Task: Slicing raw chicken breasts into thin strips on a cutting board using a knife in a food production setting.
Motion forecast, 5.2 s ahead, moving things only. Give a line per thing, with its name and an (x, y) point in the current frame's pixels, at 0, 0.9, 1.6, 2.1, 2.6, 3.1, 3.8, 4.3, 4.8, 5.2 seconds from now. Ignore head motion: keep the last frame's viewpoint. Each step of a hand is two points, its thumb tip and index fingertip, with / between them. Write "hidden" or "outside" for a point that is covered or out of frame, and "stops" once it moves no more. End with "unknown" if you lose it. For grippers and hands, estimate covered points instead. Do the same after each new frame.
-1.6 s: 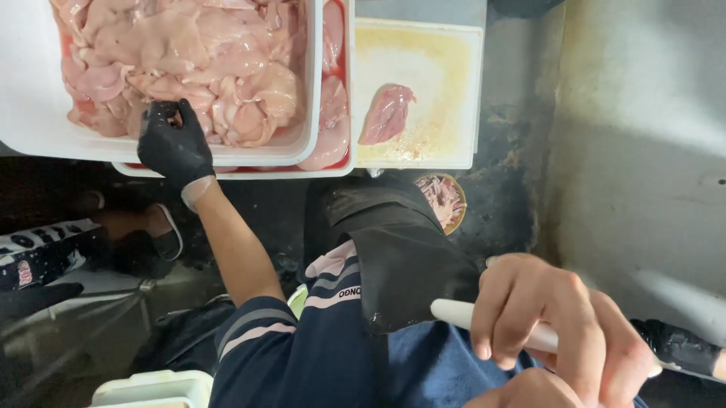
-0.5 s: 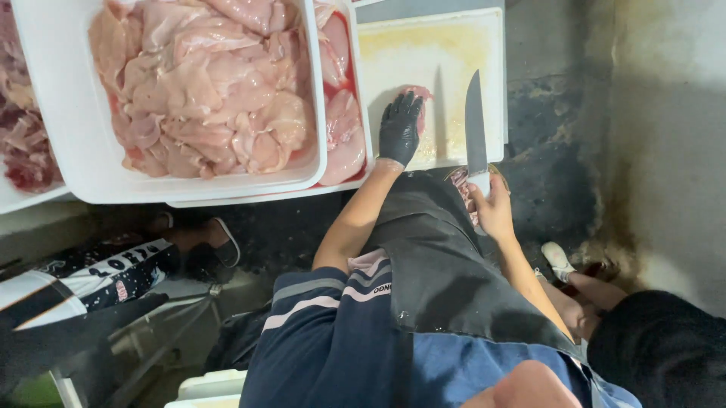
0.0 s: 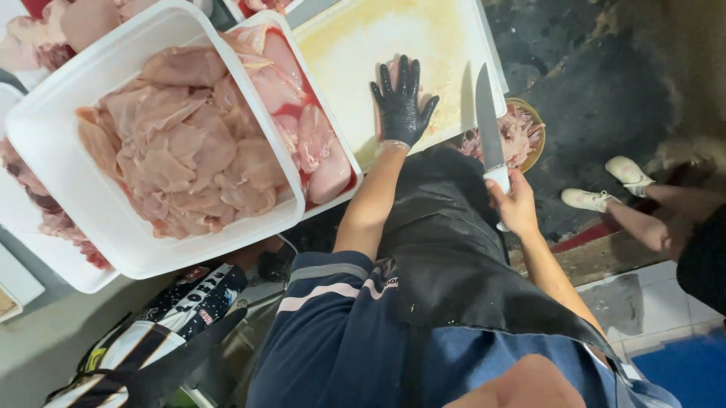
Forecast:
white-handled knife: (491, 147) (491, 140) (483, 152) (443, 129) (494, 165) (464, 156) (493, 151) (487, 151) (488, 126) (470, 107)
small raw chicken breast piece: (402, 91) (406, 93) (416, 123) (426, 131) (417, 130) (417, 127) (417, 127) (434, 119) (458, 98) (462, 97)
left hand: (435, 97)/(416, 63) (411, 68)/(409, 70) (404, 108)/(397, 113) (419, 125)/(428, 117) (413, 119)/(407, 120) (372, 41)/(377, 38) (405, 82)/(423, 68) (428, 125)/(435, 96) (451, 109)/(460, 75) (456, 107)/(462, 75)
right hand: (488, 182)/(494, 179) (496, 172)/(502, 160) (499, 168)/(501, 162) (461, 144)/(455, 140) (507, 177)/(505, 189) (480, 166)/(479, 170) (511, 172)/(508, 174) (501, 170)/(500, 170) (497, 143)/(493, 154) (473, 129)/(476, 127)

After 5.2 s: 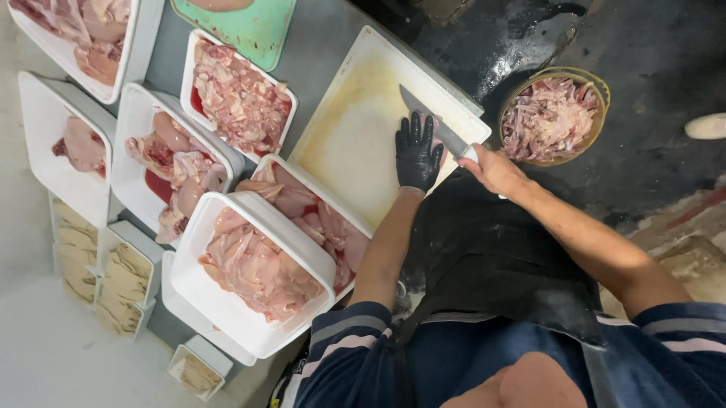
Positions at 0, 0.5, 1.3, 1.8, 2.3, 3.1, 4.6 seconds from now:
white-handled knife: (451, 139) (474, 164) (473, 159) (453, 157) (462, 177) (463, 196) (440, 143)
small raw chicken breast piece: (431, 143) (430, 135) (430, 129) (429, 128) (428, 130) (432, 133) (422, 142)
left hand: (441, 143)/(429, 117) (442, 141)/(430, 112) (446, 133)/(430, 105) (446, 136)/(429, 107) (448, 135)/(430, 106) (454, 133)/(426, 107) (391, 109)/(390, 105)
right hand: (461, 161)/(471, 151) (483, 177)/(498, 183) (484, 173)/(499, 181) (454, 169)/(471, 174) (472, 191)/(483, 192) (475, 211)/(487, 210) (448, 163)/(456, 169)

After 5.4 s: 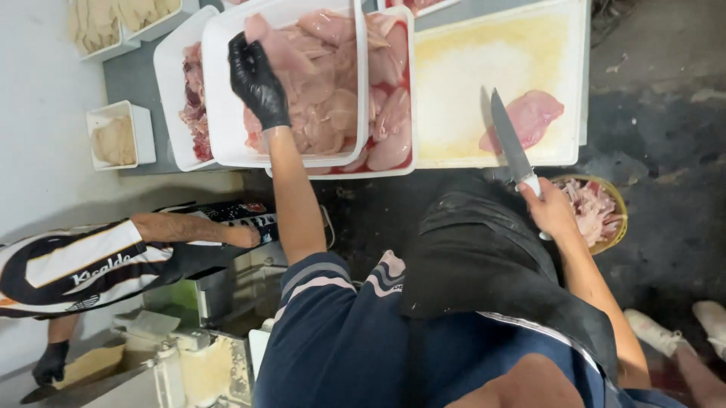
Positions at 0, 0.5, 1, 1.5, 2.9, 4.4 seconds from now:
white-handled knife: (516, 156) (570, 158) (563, 166) (556, 144) (531, 160) (544, 192)
small raw chicken breast piece: (524, 121) (531, 117) (536, 123) (532, 123) (540, 114) (508, 126)
left hand: (263, 49)/(250, 39) (514, 139)/(529, 112) (542, 137)/(562, 105) (541, 136)/(560, 105) (550, 134)/(563, 100) (507, 84)/(509, 79)
right hand: (522, 183)/(529, 195) (569, 185)/(565, 196) (561, 189)/(553, 204) (548, 165)/(544, 182) (531, 172)/(531, 187) (546, 213)/(544, 224)

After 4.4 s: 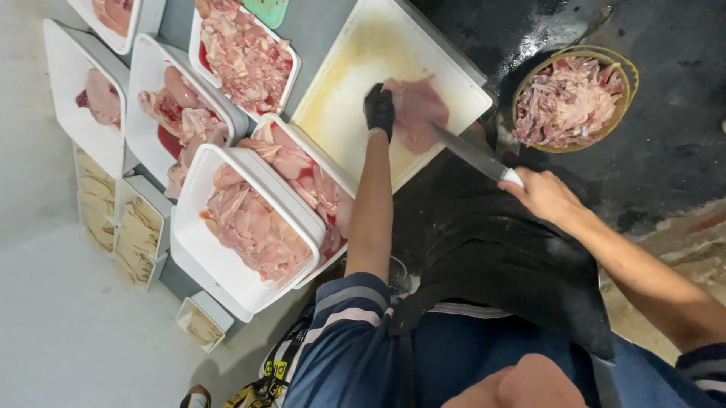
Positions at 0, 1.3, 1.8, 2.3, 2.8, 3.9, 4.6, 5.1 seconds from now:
white-handled knife: (485, 163) (402, 124) (452, 183) (436, 169) (467, 143) (414, 166) (401, 182) (427, 186)
small raw chicken breast piece: (423, 116) (423, 111) (423, 111) (423, 111) (426, 99) (215, 221) (225, 226) hidden
thin raw chicken slice: (397, 97) (375, 126) (313, 150) (204, 256) hidden hidden hidden hidden
left hand: (391, 88)/(390, 82) (361, 106)/(349, 110) (310, 157)/(284, 153) (228, 251)/(205, 255) (430, 96)/(414, 68) (187, 232)/(199, 224) (244, 226)/(226, 220) (247, 265)/(243, 260)
right hand: (500, 183)/(512, 187) (418, 151)/(432, 146) (468, 198)/(489, 192) (461, 183)/(480, 168) (483, 173)/(509, 175) (438, 188)/(466, 179) (421, 198)/(448, 190) (445, 209)/(459, 189)

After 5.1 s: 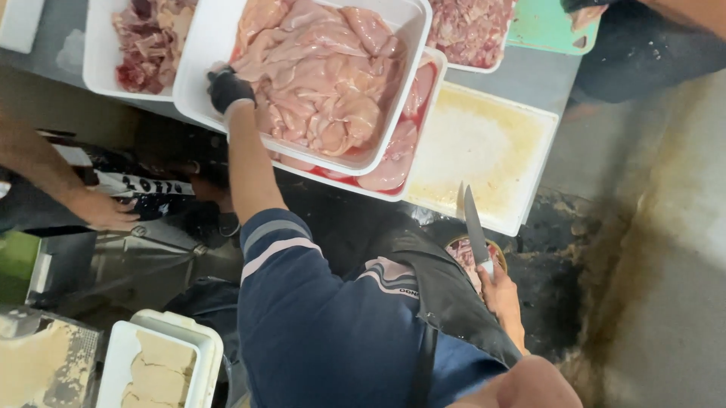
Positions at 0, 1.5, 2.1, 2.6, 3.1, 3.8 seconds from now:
white-handled knife: (478, 241) (509, 245) (507, 249) (502, 255) (490, 256) (505, 255)
large raw chicken breast: hidden (440, 59) (445, 69) (465, 91) (464, 168) (469, 174)
left hand: (238, 77)/(238, 69) (510, 51)/(500, 38) (450, 44)/(447, 42) (469, 92)/(467, 76) (474, 163)/(478, 164) (461, 190)/(478, 177)
right hand: (481, 266)/(484, 263) (503, 270)/(502, 280) (503, 276)/(506, 279) (500, 280)/(503, 284) (488, 283)/(492, 285) (501, 280)/(502, 286)

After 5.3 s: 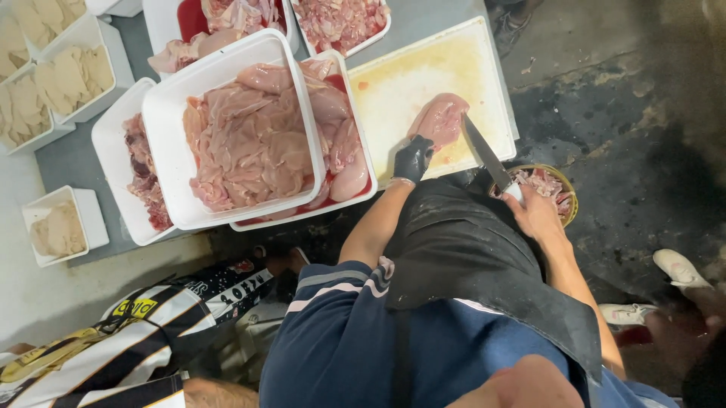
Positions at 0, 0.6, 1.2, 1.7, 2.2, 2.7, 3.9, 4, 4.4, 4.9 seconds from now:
white-handled knife: (495, 168) (490, 172) (477, 163) (483, 140) (490, 135) (478, 134) (444, 143) (465, 152) (491, 160) (498, 178)
left hand: (436, 148)/(433, 143) (426, 129)/(426, 137) (429, 139)/(421, 138) (425, 140)/(423, 141) (428, 137)/(425, 138) (426, 137)/(424, 140) (416, 160)/(415, 159) (415, 159)/(413, 156) (421, 148)/(418, 144) (420, 145)/(417, 146)
right hand: (504, 195)/(517, 199) (501, 198)/(514, 202) (503, 185)/(514, 185) (510, 149)/(513, 142) (517, 139)/(526, 135) (499, 143)/(507, 137) (468, 156)/(470, 149) (485, 165)/(490, 157) (514, 174)/(529, 174) (516, 197)/(528, 196)

